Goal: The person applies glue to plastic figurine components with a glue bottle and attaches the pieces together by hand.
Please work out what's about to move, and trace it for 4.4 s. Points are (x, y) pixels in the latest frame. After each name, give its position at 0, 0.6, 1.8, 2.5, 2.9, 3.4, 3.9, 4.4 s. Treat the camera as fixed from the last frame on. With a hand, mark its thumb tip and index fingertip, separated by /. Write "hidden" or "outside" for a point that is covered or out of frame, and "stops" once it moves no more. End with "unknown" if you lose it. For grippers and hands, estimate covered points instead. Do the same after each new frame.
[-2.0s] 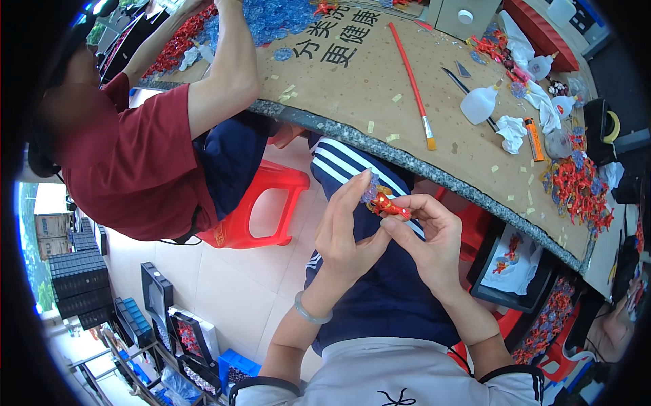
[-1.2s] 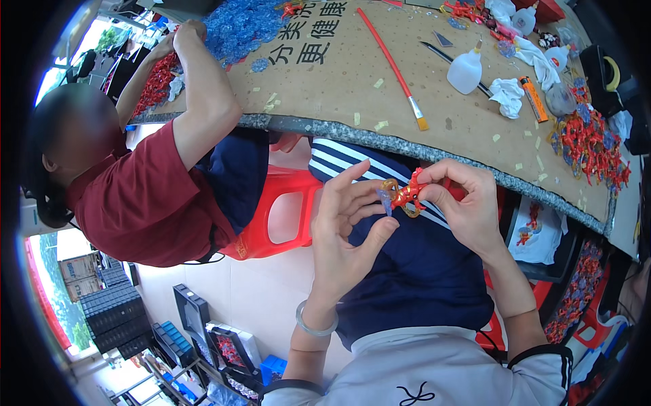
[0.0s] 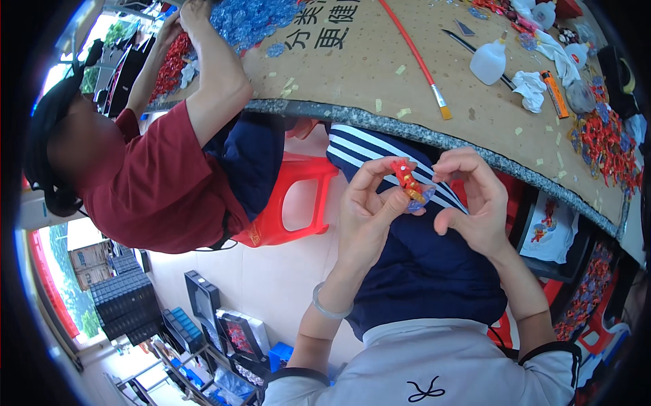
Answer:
red and gold plastic figurine with blue base: (412, 186) (411, 204) (425, 219) (428, 206) (419, 200) (428, 195) (424, 209) (425, 208)
left hand: (409, 194)/(402, 162) (391, 194)/(391, 186) (408, 211)/(411, 204) (413, 201)/(407, 200) (409, 196)/(404, 199) (409, 197)/(409, 184) (404, 204)/(400, 197) (404, 205)/(402, 199)
right hand: (427, 216)/(436, 170) (428, 212)/(415, 186) (438, 215)/(432, 207) (441, 202)/(430, 202) (440, 192)/(421, 197) (432, 206)/(430, 180) (426, 218)/(429, 198) (424, 218)/(427, 198)

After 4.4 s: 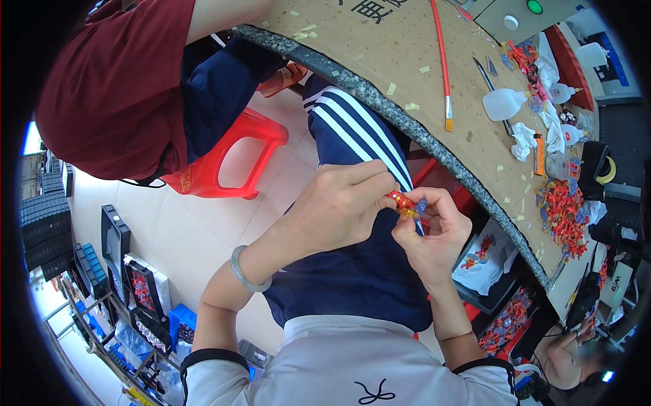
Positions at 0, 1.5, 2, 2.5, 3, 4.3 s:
red and gold plastic figurine with blue base: (407, 205) (400, 186) (409, 182) (409, 188) (397, 193) (403, 167)
left hand: (389, 196)/(393, 188) (397, 173)/(380, 177) (393, 174)/(391, 168) (397, 186)/(402, 172) (392, 182)/(397, 173) (408, 195)/(410, 140)
right hand: (398, 215)/(409, 196) (416, 189)/(393, 184) (410, 197)/(410, 181) (403, 203)/(420, 180) (380, 218)/(410, 187) (433, 191)/(445, 178)

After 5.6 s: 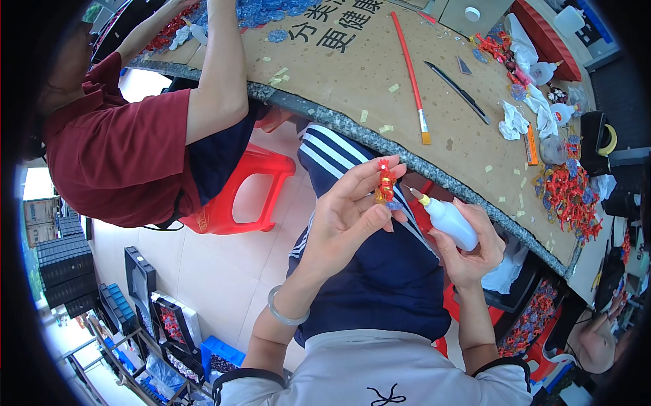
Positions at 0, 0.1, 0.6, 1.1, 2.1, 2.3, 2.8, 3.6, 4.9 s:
red and gold plastic figurine with blue base: (386, 187) (384, 188) (383, 189) (384, 186) (376, 185) (374, 185) (381, 191) (410, 204) (446, 163)
white glue bottle with yellow nozzle: (451, 223) (448, 225) (441, 227) (442, 225) (449, 222) (475, 191) (477, 116) stops
left hand: (388, 207)/(388, 158) (386, 210)/(387, 160) (386, 214)/(385, 161) (388, 212)/(387, 161) (380, 208)/(380, 159) (378, 207)/(380, 158) (365, 207)/(388, 164) (393, 203)/(386, 192) (428, 164)/(426, 158)
right hand: (432, 229)/(458, 202) (430, 230)/(455, 203) (425, 231)/(448, 202) (427, 230)/(448, 200) (434, 229)/(454, 198) (462, 195)/(481, 165) (484, 147)/(507, 129) (413, 214)/(424, 213) (449, 170)/(458, 180)

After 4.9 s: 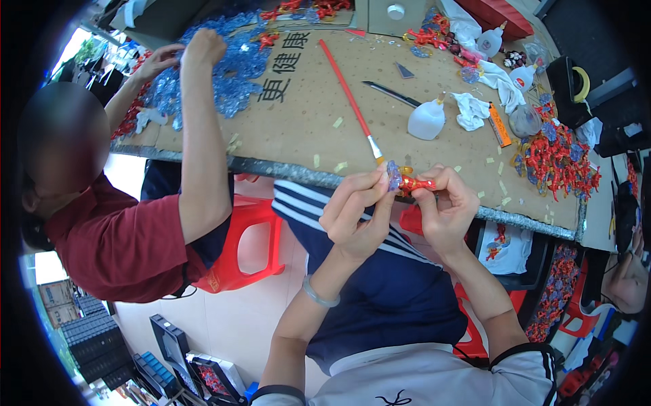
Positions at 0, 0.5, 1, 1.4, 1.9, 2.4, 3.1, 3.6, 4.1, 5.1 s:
left hand: (389, 188)/(383, 184) (393, 171)/(385, 169) (394, 175)/(382, 171) (394, 175)/(384, 169) (389, 174)/(382, 173) (388, 173)/(396, 167) (390, 176)/(394, 167) (388, 186)/(397, 183) (387, 185)/(398, 183) (386, 173)/(393, 166)
right hand: (413, 187)/(424, 194) (416, 175)/(425, 183) (416, 179)/(425, 187) (412, 177)/(426, 186) (406, 182)/(421, 187) (405, 181)/(420, 187) (403, 181)/(420, 189) (405, 191)/(422, 199) (408, 191)/(423, 195) (401, 182)/(417, 186)

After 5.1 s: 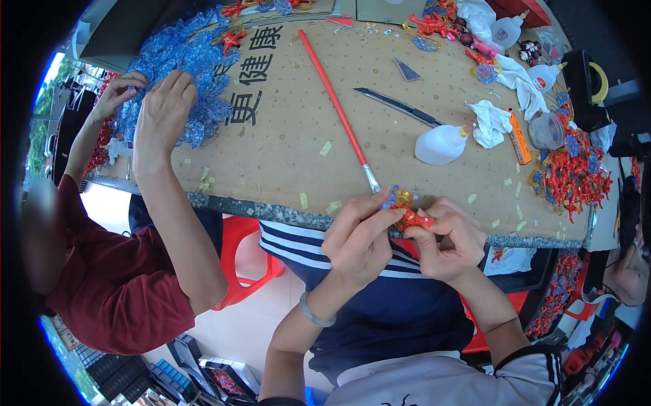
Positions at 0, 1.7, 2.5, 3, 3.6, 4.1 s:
right hand: (406, 222)/(426, 228) (411, 212)/(426, 214) stops

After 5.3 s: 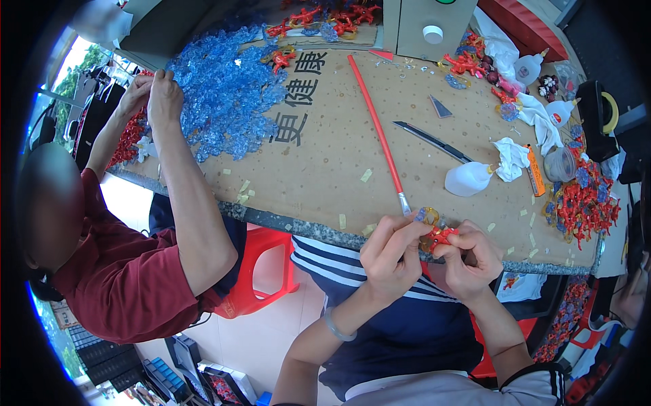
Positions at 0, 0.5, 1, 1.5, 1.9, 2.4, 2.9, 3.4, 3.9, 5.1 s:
red and gold plastic figurine with blue base: (434, 231) (435, 232) (436, 232) (435, 232) (435, 232) (433, 233) (433, 234) (423, 250) (399, 270) (382, 272)
left hand: (415, 226)/(422, 224) (417, 226)/(423, 224) (417, 227)/(423, 225) (417, 227)/(424, 225) (417, 227)/(423, 225) (414, 225)/(420, 224) (417, 228)/(421, 227) (413, 264)/(383, 239) (401, 293)/(396, 255) (379, 283)/(366, 275)

